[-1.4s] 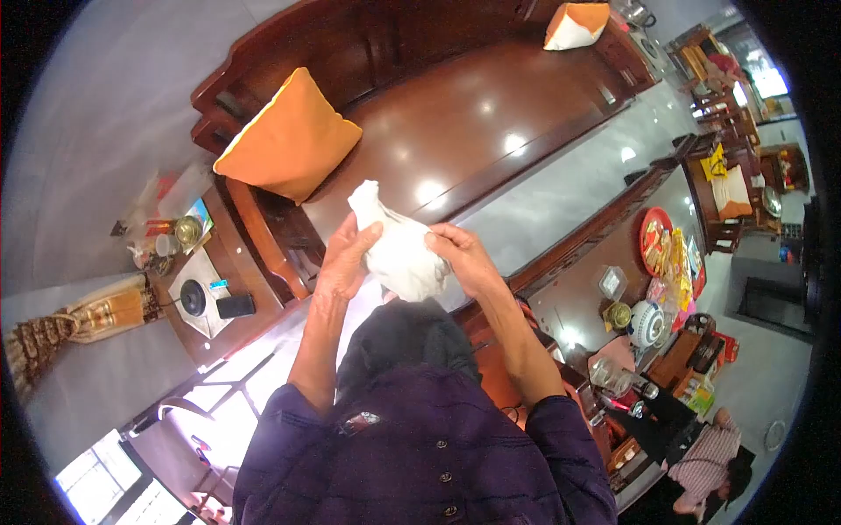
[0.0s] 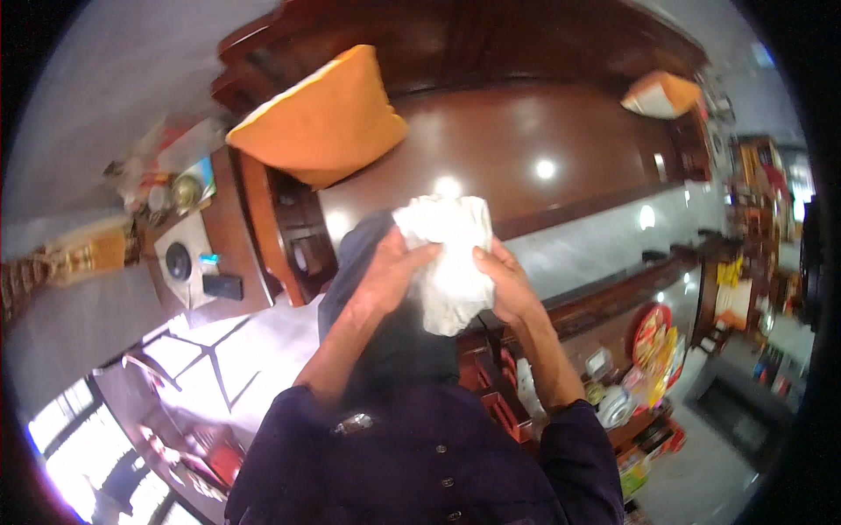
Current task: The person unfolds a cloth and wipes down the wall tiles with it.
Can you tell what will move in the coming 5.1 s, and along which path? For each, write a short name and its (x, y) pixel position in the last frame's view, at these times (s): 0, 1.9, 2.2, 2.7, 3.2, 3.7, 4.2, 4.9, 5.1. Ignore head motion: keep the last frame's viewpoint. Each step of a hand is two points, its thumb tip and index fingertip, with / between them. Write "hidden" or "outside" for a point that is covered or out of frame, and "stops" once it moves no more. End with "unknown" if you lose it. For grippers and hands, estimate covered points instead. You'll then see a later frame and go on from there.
white cloth: (453, 259) hidden hidden hidden outside hidden hidden hidden hidden

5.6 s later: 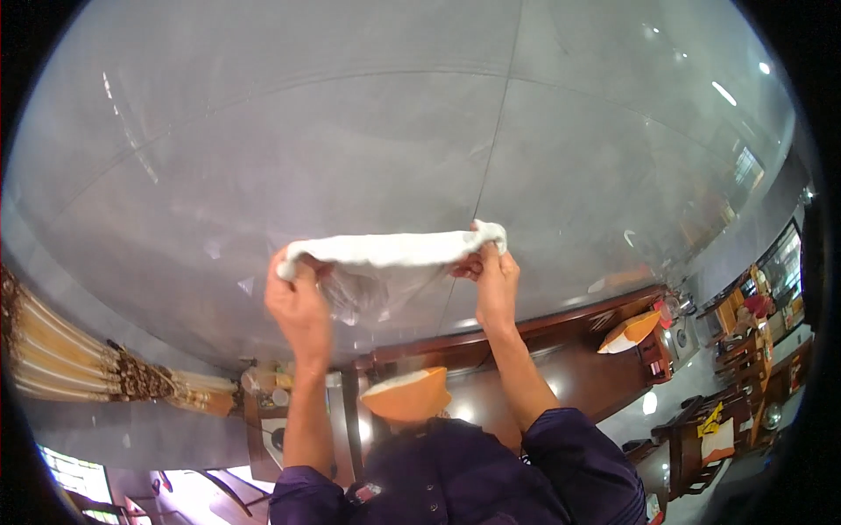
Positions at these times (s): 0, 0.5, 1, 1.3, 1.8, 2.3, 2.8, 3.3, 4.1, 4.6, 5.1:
white cloth: (390, 260) (410, 137) outside (554, 103) (223, 64) (328, 166) (296, 142) (331, 146) (310, 211) (192, 157) (226, 232)
left hand: (304, 258)/(309, 245) (383, 150)/(324, 100) outside (567, 98)/(614, 86) (206, 74)/(148, 72) (320, 173)/(283, 131) (306, 148)/(253, 121) (333, 138)/(291, 111) (330, 220)/(277, 201) (193, 166)/(158, 141) (228, 238)/(204, 216)
right hand: (491, 243)/(476, 237) (419, 151)/(436, 98) (470, 5)/outside (561, 95)/(609, 95) (206, 66)/(185, 7) (344, 172)/(333, 128) (316, 146)/(307, 94) (344, 128)/(347, 82) (328, 195)/(298, 166) (182, 153)/(165, 112) (239, 231)/(203, 204)

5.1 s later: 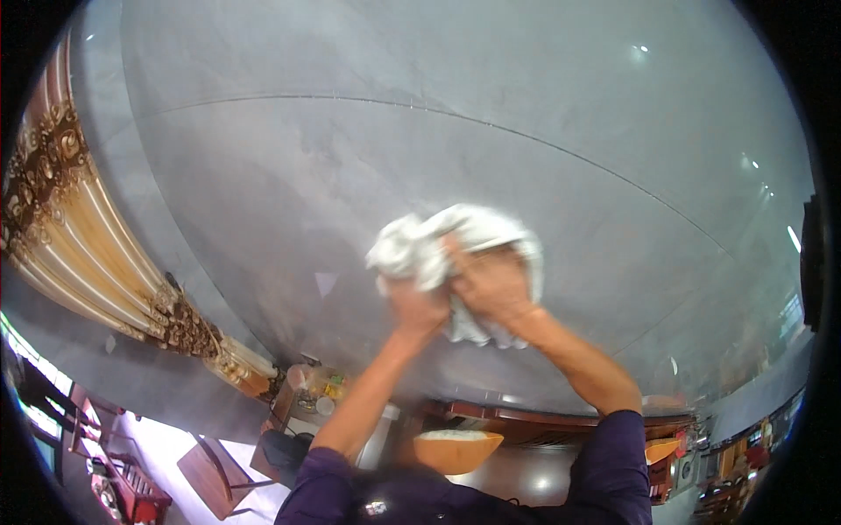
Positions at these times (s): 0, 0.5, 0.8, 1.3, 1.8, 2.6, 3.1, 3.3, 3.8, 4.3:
white cloth: (453, 262) (306, 34) (255, 127) (214, 67) (183, 168) (294, 211) (213, 223) (226, 260) (294, 283) (318, 306)
left hand: (444, 267)/(429, 232) (285, 36)/(251, 12) (236, 135)/(219, 128) (194, 57)/(172, 47) (170, 177)/(159, 181) (316, 248)/(275, 217) (205, 226)/(192, 225) (210, 266)/(210, 268) (300, 296)/(284, 284) (333, 319)/(316, 310)
right hand: (463, 267)/(451, 224) (300, 18)/outside (225, 117)/(201, 90) (197, 39)/(183, 5) (163, 164)/(144, 149) (294, 210)/(261, 168) (194, 214)/(176, 199) (208, 267)/(192, 255) (291, 303)/(275, 280) (320, 318)/(292, 298)

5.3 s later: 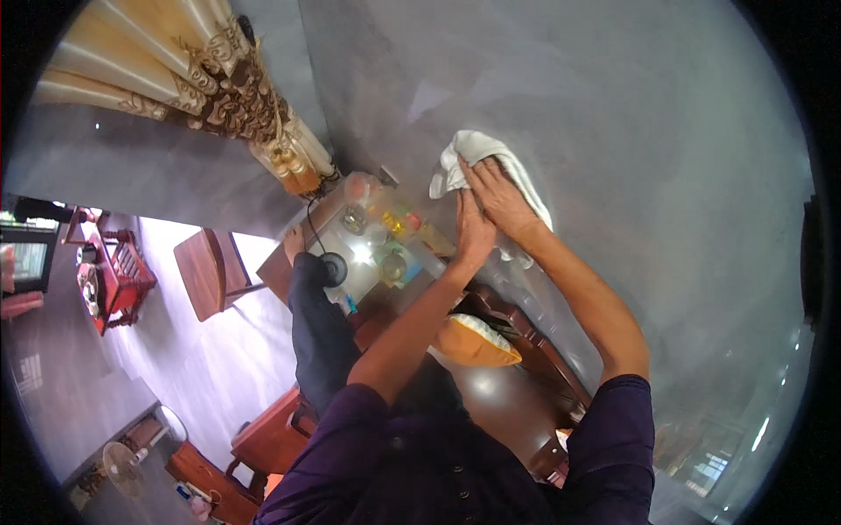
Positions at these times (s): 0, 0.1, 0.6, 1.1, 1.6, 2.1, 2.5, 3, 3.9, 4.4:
white cloth: (489, 181) (489, 198) (498, 107) (464, 154) hidden hidden hidden (711, 372) (632, 366) (644, 374)
left hand: (496, 208)/(479, 180) (493, 226)/(480, 201) (489, 154)/(479, 116) (462, 180)/(441, 160) (756, 258)/(801, 253) unknown
right hand: (488, 197)/(468, 164) (485, 213)/(464, 182) (489, 117)/(470, 69) (445, 171)/(425, 137) unknown

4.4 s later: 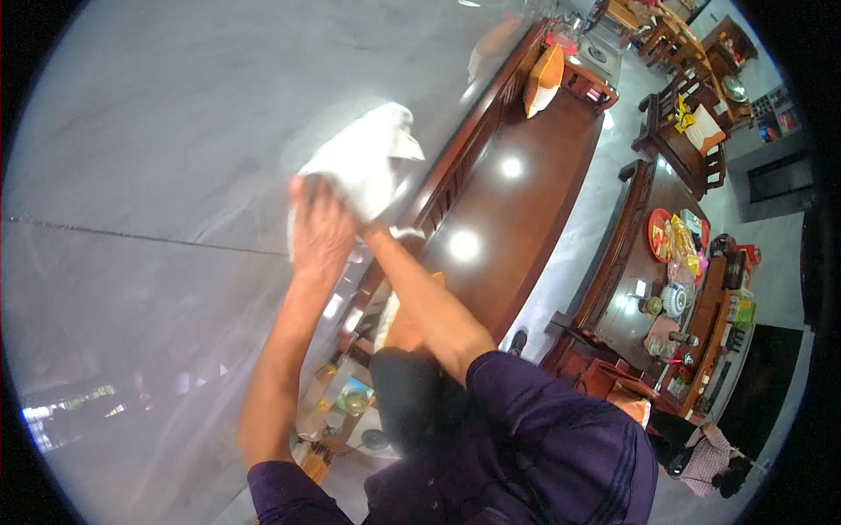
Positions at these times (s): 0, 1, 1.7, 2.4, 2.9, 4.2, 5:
white cloth: (357, 164) (424, 157) (345, 79) hidden hidden outside (477, 16)
left hand: (328, 219)/(327, 186) (416, 184)/(421, 157) (348, 152)/(290, 129) unknown
right hand: (329, 181)/(351, 144) (423, 156)/(423, 156) (355, 100)/(332, 13) unknown

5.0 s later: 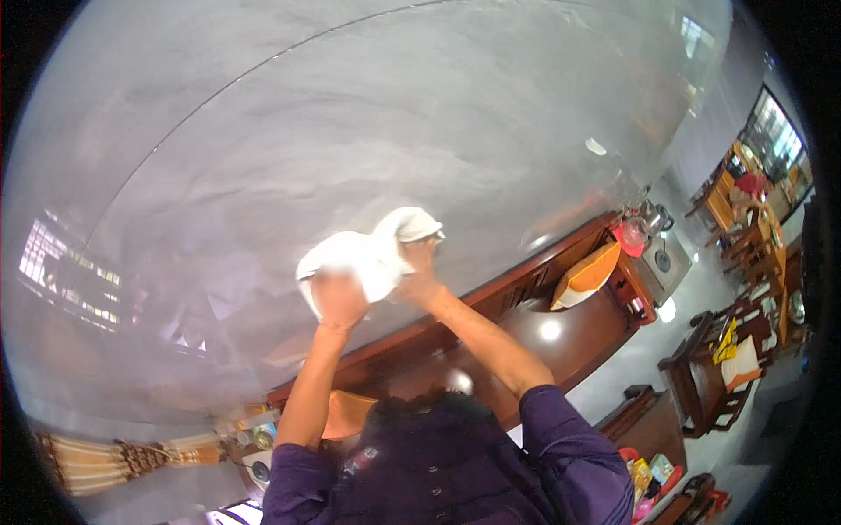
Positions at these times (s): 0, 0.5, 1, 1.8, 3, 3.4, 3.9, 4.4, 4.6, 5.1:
white cloth: (369, 260) (432, 92) (390, 266) (431, 262) (346, 328) (491, 247) (543, 221) (511, 133) (547, 147) (579, 132)
left hand: (355, 272)/(342, 255) (419, 72)/(418, 42) (364, 289)/(369, 274) (414, 286)/(430, 270) (336, 342)/(347, 326) (468, 265)/(486, 248) (521, 227)/(537, 211) (496, 179)/(496, 134) (547, 163)/(549, 150) (572, 143)/(574, 128)
right hand: (360, 274)/(372, 223) (454, 59)/(492, 30) (382, 265)/(403, 247) (411, 265)/(427, 259) (358, 320)/(348, 319) (489, 246)/(482, 243) (522, 223)/(523, 229) (509, 130)/(557, 111) (544, 151)/(554, 149) (571, 130)/(581, 124)

